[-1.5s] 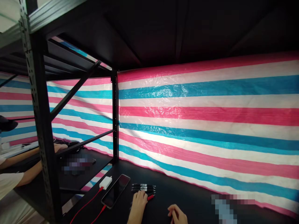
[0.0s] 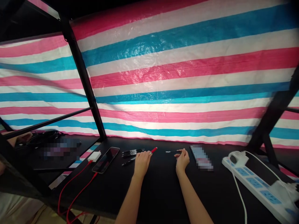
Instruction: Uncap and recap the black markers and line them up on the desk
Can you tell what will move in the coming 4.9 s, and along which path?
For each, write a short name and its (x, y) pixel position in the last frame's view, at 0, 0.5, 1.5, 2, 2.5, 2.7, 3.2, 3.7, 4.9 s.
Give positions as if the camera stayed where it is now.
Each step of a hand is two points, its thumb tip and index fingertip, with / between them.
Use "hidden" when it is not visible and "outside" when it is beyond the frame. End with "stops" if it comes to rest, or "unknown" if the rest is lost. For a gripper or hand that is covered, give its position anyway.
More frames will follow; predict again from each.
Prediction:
red pen: (151, 153) (155, 156) (156, 165) stops
black pen: (130, 161) (130, 161) (130, 161) (130, 160) (147, 155) (153, 155) (154, 155) (154, 155) (152, 167)
thin pen refill: (173, 151) (167, 164) (164, 168) (158, 168) stops
left hand: (152, 154)/(151, 153) (156, 157)/(153, 161) (153, 159)/(153, 158) (139, 157)/(136, 155) (147, 156)/(146, 156) (154, 156)/(154, 154) (156, 156)/(157, 153) (155, 157)/(156, 152) (154, 162)/(150, 166)
right hand: (183, 148)/(177, 151) (163, 150)/(162, 157) (163, 158)/(163, 155) (163, 156)/(163, 156) (160, 154)/(158, 155) (161, 151)/(157, 150) (161, 151)/(159, 149) (162, 151)/(158, 150) (160, 159)/(160, 155)

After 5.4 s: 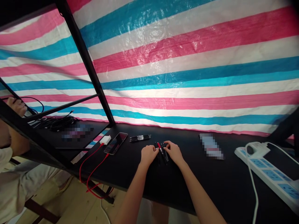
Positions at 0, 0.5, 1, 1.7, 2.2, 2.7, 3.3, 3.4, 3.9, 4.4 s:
black pen: (140, 140) (140, 140) (140, 140) (140, 140) (140, 140) (140, 140) (155, 142) (157, 142) (154, 144) (153, 147)
thin pen refill: hidden hidden hidden hidden hidden hidden hidden hidden (170, 140) (179, 148)
left hand: (158, 148)/(155, 153) (161, 149)/(157, 152) (162, 149)/(157, 150) (161, 148)/(157, 150) (158, 147)/(157, 151) (144, 142)/(143, 138) (155, 143)/(156, 141) (157, 144)/(159, 141) (157, 145)/(157, 144) (154, 145)/(153, 149)
right hand: (165, 148)/(164, 144) (164, 149)/(162, 145) (164, 149)/(162, 146) (164, 149)/(162, 145) (165, 147)/(163, 144) (167, 145)/(164, 143) (166, 140)/(163, 140) (168, 139)/(163, 138) (182, 134)/(176, 136) (178, 135)/(177, 143)

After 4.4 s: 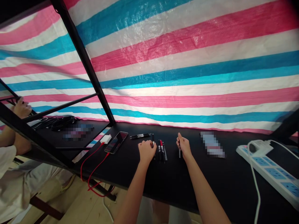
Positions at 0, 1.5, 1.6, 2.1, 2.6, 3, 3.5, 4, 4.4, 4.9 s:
black pen: (153, 146) (157, 152) stops
black pen: (141, 137) (141, 137) (141, 137) (141, 137) (146, 140) (155, 141) (150, 141) (152, 148) (154, 153) (155, 153)
thin pen refill: (179, 147) (167, 152) stops
thin pen refill: hidden hidden hidden hidden hidden hidden (165, 137) (175, 149) (171, 152) (168, 152)
left hand: (155, 144)/(153, 148) (158, 146)/(156, 151) (158, 146)/(155, 151) (147, 141)/(146, 137) (145, 141)/(144, 140) (157, 142)/(158, 140) (154, 141)/(155, 139) (154, 145)/(152, 150) (156, 148)/(153, 153) (156, 147)/(154, 152)
right hand: (178, 134)/(178, 142) (167, 147)/(166, 139) (167, 148)/(165, 140) (168, 144)/(166, 140) (171, 143)/(169, 138) (167, 139)/(165, 135) (177, 135)/(174, 134) (174, 136)/(173, 140) (168, 143)/(169, 140) (168, 146)/(165, 142)

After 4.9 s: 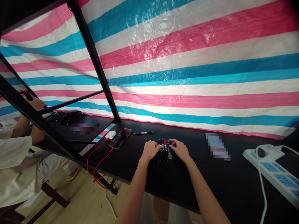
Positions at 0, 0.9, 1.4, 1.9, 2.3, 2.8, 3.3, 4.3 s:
black pen: (144, 133) (148, 138) (160, 140) (151, 139) (156, 148) stops
thin pen refill: hidden hidden hidden (183, 141) (175, 145) (172, 149) stops
left hand: (159, 145)/(157, 150) (147, 137)/(148, 136) (162, 141)/(163, 139) (152, 141)/(151, 142) (154, 144)/(153, 147) stops
right hand: (171, 145)/(169, 141) (172, 142)/(169, 140) (172, 135)/(168, 132) (190, 133)/(184, 136) (175, 141)/(174, 140) (172, 144)/(171, 140) stops

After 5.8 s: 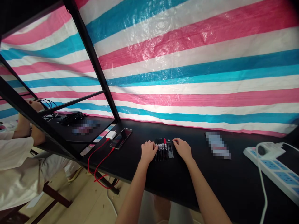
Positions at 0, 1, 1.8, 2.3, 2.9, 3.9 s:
black pen: (156, 149) (157, 150) (157, 150) (157, 149) (155, 148) (157, 140)
thin pen refill: (172, 150) (172, 150) (172, 150) (173, 150) (176, 147) (178, 140)
left hand: (157, 145)/(154, 149) (153, 144)/(152, 146) (151, 144)/(151, 146) (157, 144)/(153, 148) (155, 146)/(153, 148) (158, 141)/(157, 142)
right hand: (175, 141)/(173, 142) (175, 141)/(174, 138) (181, 142)/(179, 145) (172, 143)/(175, 144) (176, 144)/(178, 145) (181, 135)/(180, 137)

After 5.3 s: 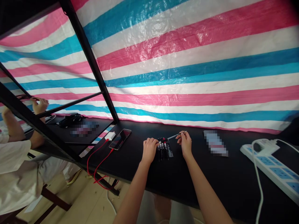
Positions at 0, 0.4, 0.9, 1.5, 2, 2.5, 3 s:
black pen: (158, 142) (158, 141) (155, 138) (145, 142) stops
left hand: (159, 143)/(159, 144) (159, 143)/(160, 144) (154, 141)/(154, 141) (159, 145)/(156, 145) (159, 147)/(156, 147) (160, 146)/(158, 149) (160, 145)/(159, 149)
right hand: (182, 133)/(180, 134) (181, 133)/(180, 133) (171, 139)/(169, 139) (172, 144)/(173, 144) (175, 143)/(176, 144) (172, 142)/(173, 146) (171, 142)/(172, 146)

